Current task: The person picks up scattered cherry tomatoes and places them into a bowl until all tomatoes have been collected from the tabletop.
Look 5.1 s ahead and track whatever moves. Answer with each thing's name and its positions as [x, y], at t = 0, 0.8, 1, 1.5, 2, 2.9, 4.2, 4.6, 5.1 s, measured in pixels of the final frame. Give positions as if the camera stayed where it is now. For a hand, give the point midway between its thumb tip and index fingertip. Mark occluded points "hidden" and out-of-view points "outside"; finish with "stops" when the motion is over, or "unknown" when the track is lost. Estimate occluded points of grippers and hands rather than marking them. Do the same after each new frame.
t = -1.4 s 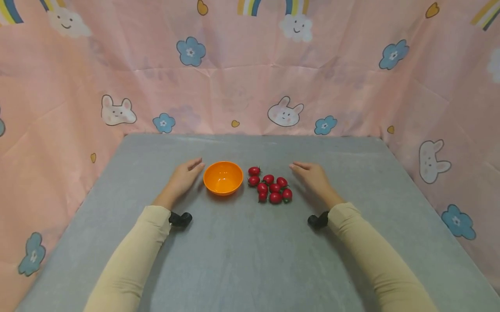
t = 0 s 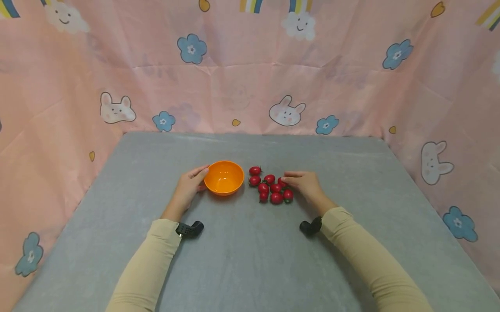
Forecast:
red cherry tomato: [283, 182] [281, 182] [281, 182] [281, 182] [281, 180] [281, 173] [262, 166] [254, 165] [247, 166]
right hand: [289, 175] [288, 178] [288, 178] [287, 178] [288, 175] [289, 168] [269, 162] [262, 162] [254, 162]

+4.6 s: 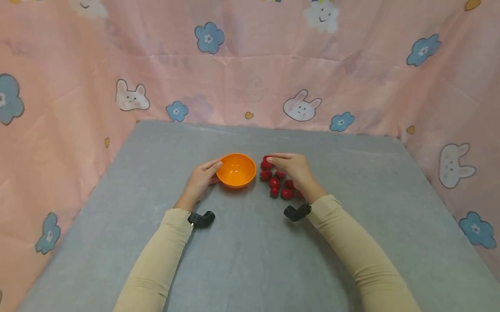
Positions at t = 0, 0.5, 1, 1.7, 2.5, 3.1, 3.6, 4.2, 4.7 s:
red cherry tomato: [267, 160] [260, 161] [252, 161] [240, 161] [231, 169] [231, 175] stops
right hand: [275, 157] [267, 157] [258, 157] [247, 158] [235, 165] [234, 170] [233, 173] [232, 174] [233, 170]

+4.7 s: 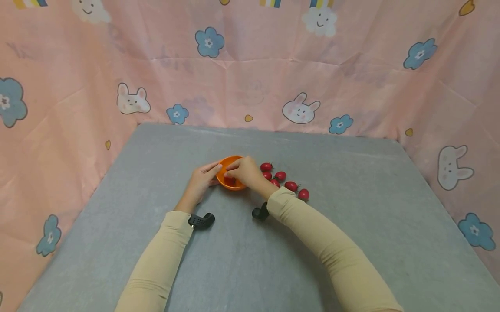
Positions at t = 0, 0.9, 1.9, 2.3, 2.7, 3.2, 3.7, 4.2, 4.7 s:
red cherry tomato: [303, 195] [303, 195] [303, 195] [303, 195] [303, 195] [304, 195] [304, 195] [305, 192] [300, 185]
right hand: [233, 172] [276, 166] [313, 179] [316, 184] [315, 186] [312, 188] [309, 191] [311, 188] [305, 181]

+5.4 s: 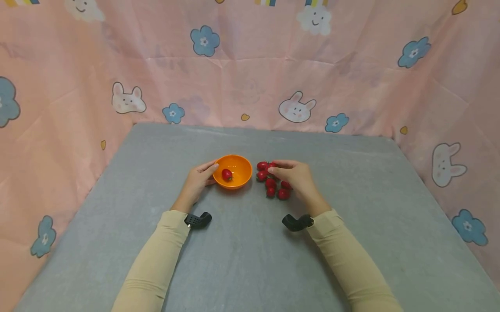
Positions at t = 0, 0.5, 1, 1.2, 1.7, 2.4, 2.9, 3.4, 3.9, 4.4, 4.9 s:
red cherry tomato: [273, 168] [256, 164] [248, 165] [245, 164] [235, 165] [232, 173] [230, 177] [230, 179] [238, 177] stops
right hand: [277, 165] [261, 161] [253, 161] [250, 161] [240, 163] [234, 172] [233, 175] [232, 175] [238, 169] [253, 161] [269, 160]

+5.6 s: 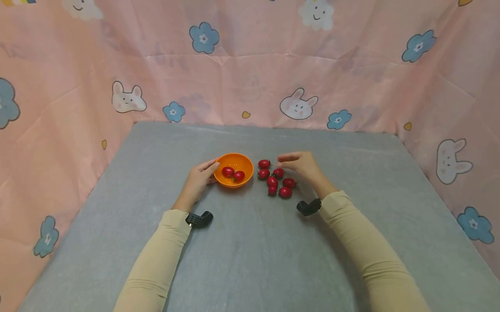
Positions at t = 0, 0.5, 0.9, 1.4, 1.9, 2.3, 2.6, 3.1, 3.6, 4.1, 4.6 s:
red cherry tomato: [279, 173] [279, 173] [279, 173] [279, 173] [278, 173] [280, 169] [279, 166] [275, 163] [267, 160] [258, 159] [244, 160]
right hand: [286, 161] [288, 164] [287, 167] [285, 170] [284, 170] [287, 167] [286, 164] [281, 160] [273, 158] [264, 157] [250, 158]

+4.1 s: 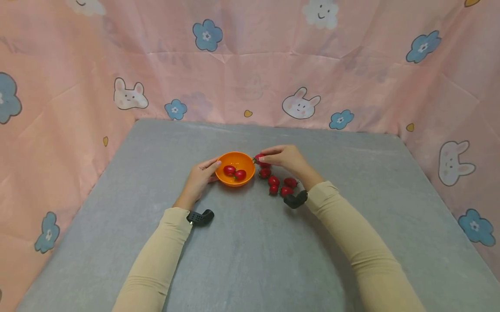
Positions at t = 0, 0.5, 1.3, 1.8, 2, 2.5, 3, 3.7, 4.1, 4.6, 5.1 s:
red cherry tomato: [260, 159] [246, 159] [236, 167] [235, 171] [235, 171] [241, 170] stops
right hand: [267, 156] [252, 157] [240, 167] [236, 171] [236, 172] [247, 158] [266, 148] [274, 150] [274, 154] [272, 160] [272, 158]

